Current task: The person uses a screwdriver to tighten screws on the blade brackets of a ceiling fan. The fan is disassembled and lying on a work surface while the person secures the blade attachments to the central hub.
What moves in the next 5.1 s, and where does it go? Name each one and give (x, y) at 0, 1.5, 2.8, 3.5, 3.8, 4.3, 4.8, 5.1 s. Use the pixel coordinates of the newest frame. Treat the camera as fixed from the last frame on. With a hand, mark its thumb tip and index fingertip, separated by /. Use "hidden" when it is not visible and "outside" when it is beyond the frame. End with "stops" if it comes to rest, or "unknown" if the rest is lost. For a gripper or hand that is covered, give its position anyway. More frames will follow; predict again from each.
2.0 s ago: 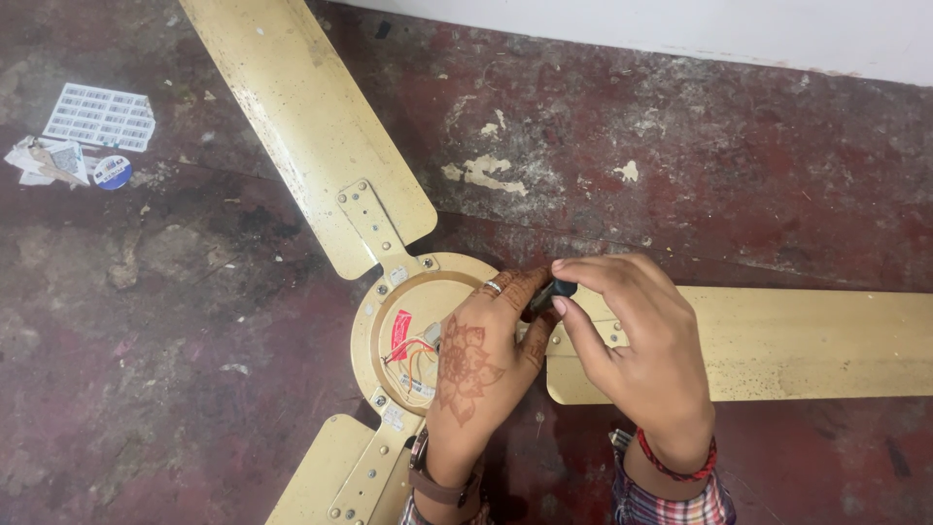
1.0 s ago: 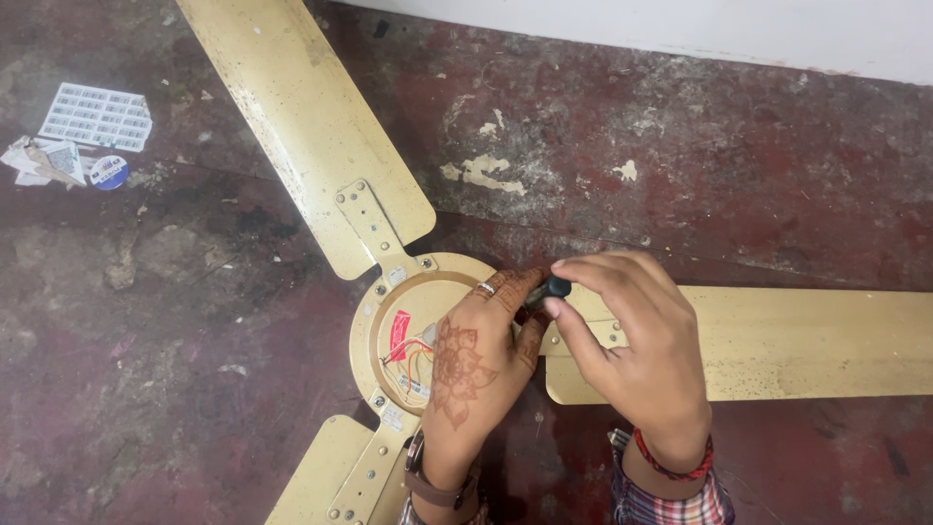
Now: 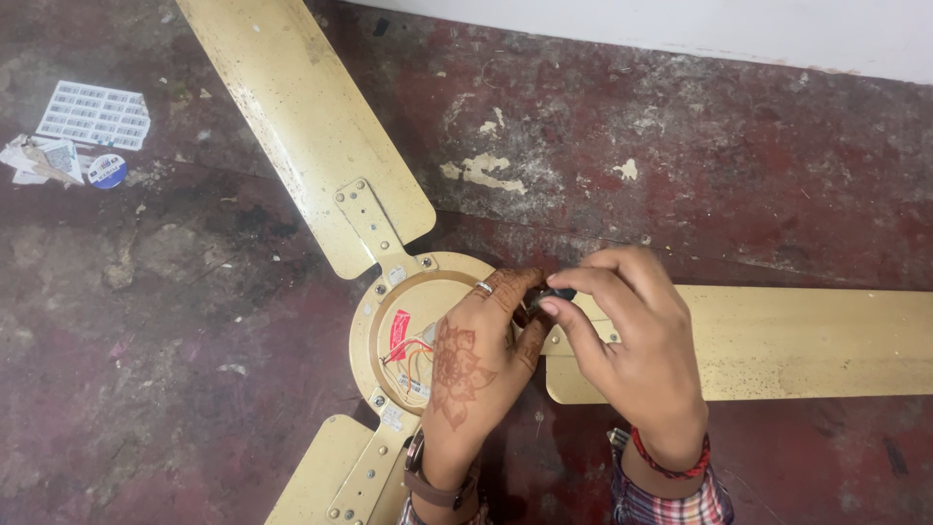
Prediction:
right hand: (546, 304)/(559, 275) (537, 314)/(556, 273) (532, 315)/(549, 263) (541, 298)/(560, 255) (536, 312)/(555, 263) (539, 305)/(556, 264) (545, 303)/(566, 256) (556, 295)/(564, 256)

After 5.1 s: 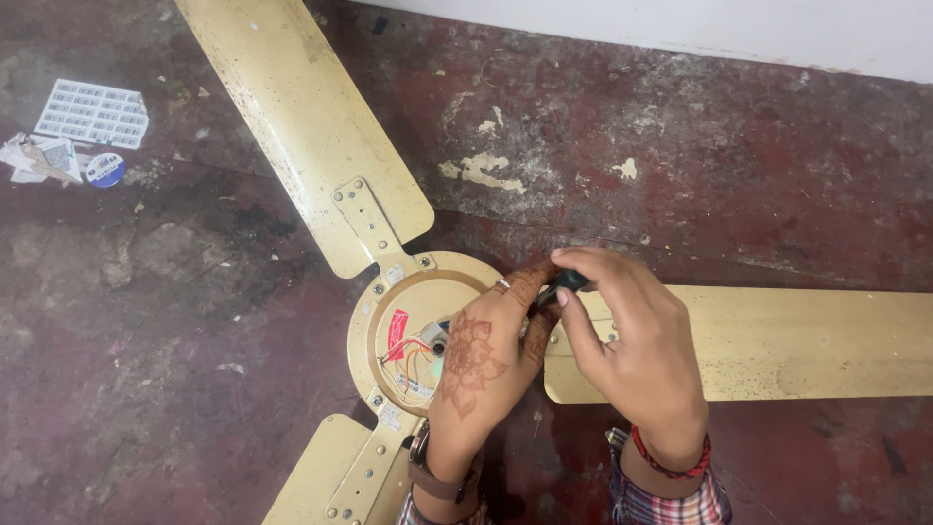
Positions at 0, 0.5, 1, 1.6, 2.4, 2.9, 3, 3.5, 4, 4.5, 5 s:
left hand: (549, 310)/(552, 264) (544, 313)/(548, 276) (547, 317)/(543, 281) (549, 320)/(543, 288) (550, 313)/(551, 282) (553, 320)/(556, 286) (554, 321)/(554, 287) (544, 321)/(546, 289) (550, 323)/(549, 286) stops
right hand: (555, 293)/(564, 254) (559, 296)/(578, 252) (542, 308)/(570, 260) (548, 301)/(576, 267) (546, 304)/(578, 253) (546, 303)/(582, 237) (549, 297)/(576, 250) (536, 310)/(573, 282) (545, 305)/(567, 272) (548, 299)/(571, 271) (559, 290)/(586, 260)

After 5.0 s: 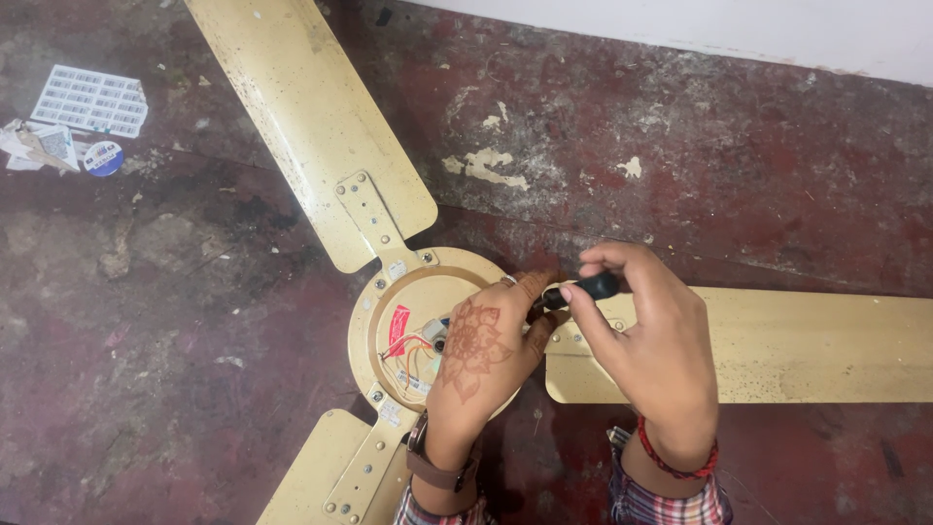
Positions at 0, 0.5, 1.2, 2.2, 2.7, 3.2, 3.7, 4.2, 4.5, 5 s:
dark green-handled screwdriver: (569, 293) (570, 292) (568, 293) (565, 294) (553, 293) (553, 296) (550, 301) (538, 298) (550, 301) (553, 299)
right hand: (563, 287)/(590, 257) (555, 295)/(583, 242) (557, 299)/(585, 266) (559, 290)/(583, 263) (564, 304)/(559, 268) (570, 312)/(564, 274) (582, 307)/(560, 275) (575, 305)/(547, 268) (567, 302)/(589, 271) (561, 307)/(577, 271)

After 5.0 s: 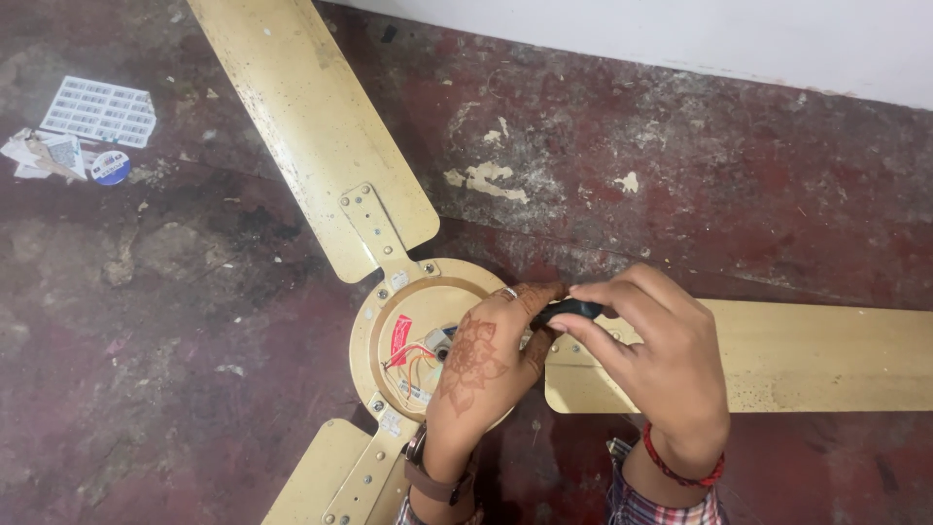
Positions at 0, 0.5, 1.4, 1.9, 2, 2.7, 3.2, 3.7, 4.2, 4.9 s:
dark green-handled screwdriver: (555, 312) (545, 311) (551, 315) (542, 313) (536, 319) (550, 315) (539, 320) (550, 322) (551, 319) (540, 316)
left hand: (549, 335)/(563, 289) (551, 331)/(550, 287) (560, 330)/(553, 286) (557, 330)/(553, 288) (553, 332)/(552, 289) (562, 332)/(558, 291) (556, 330)/(542, 286) (564, 339)/(556, 272) (561, 333)/(553, 256) (555, 325)/(555, 267)
right hand: (564, 319)/(578, 284) (550, 318)/(559, 278) (561, 326)/(565, 282) (563, 328)/(554, 285) (573, 328)/(554, 295) (556, 322)/(566, 276) (552, 336)/(547, 298) (545, 334)/(583, 294) (552, 333)/(575, 288) (572, 323)/(550, 296)

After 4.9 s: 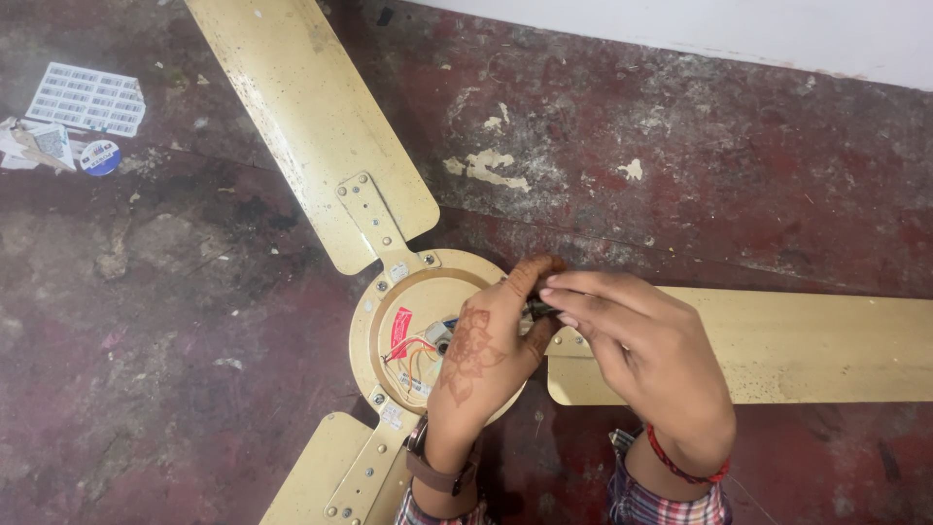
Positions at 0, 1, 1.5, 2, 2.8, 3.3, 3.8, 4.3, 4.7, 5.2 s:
dark green-handled screwdriver: (539, 309) (539, 303) (538, 304) (538, 301) (536, 303) (533, 302) (539, 297) (536, 310) (557, 296) (554, 307)
left hand: (554, 319)/(555, 259) (547, 319)/(548, 275) (536, 318)/(541, 272) (546, 317)/(538, 265) (544, 316)/(543, 276) (544, 314)/(533, 267) (538, 311)/(538, 260) (547, 321)/(553, 255) (545, 318)/(553, 259) (491, 304)/(492, 261)
right hand: (572, 316)/(549, 289) (559, 323)/(554, 272) (562, 317)/(547, 276) (553, 311)/(548, 278) (549, 319)/(546, 276) (556, 313)/(539, 281) (563, 308)/(547, 267) (559, 317)/(546, 294) (555, 302)/(581, 277) (538, 299)/(560, 281)

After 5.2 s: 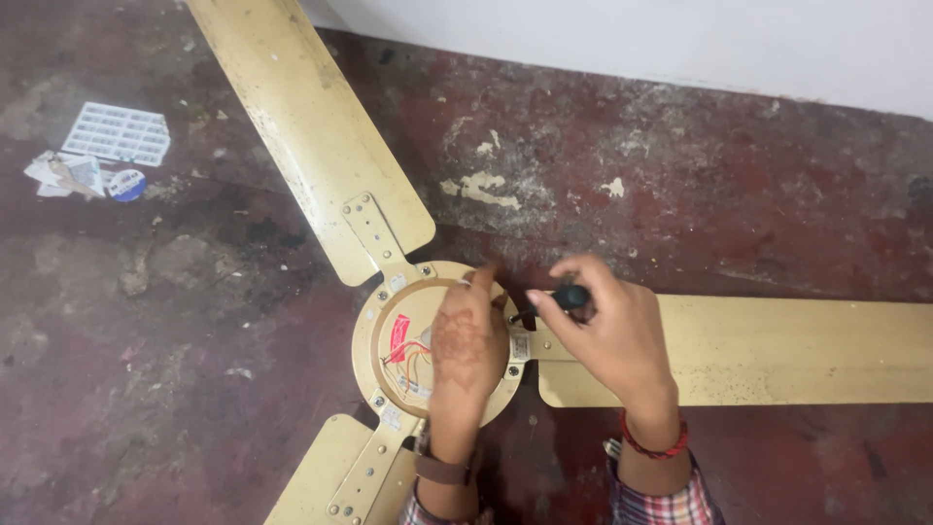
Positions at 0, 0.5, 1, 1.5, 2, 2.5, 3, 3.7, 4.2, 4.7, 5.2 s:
dark green-handled screwdriver: (551, 303) (617, 325) (612, 323) (603, 328) (604, 317) (599, 319) (592, 319) (590, 323) (601, 328) (586, 336) (596, 328)
left hand: (493, 303)/(493, 263) (565, 354)/(566, 312) (556, 363)/(564, 337) (556, 361)/(564, 338) (559, 357)/(567, 330) (562, 357)/(569, 330) (562, 355)/(564, 323) (575, 354)/(572, 314) (580, 341)/(578, 327) stops
right hand: (536, 296)/(556, 280) (625, 305)/(638, 306) (622, 311)/(633, 311) (611, 314)/(624, 313) (602, 301)/(616, 300) (593, 308)/(609, 305) (592, 328)/(609, 292) (599, 333)/(588, 295) (605, 332)/(621, 304) (606, 350)/(601, 329) (587, 338)/(612, 313)

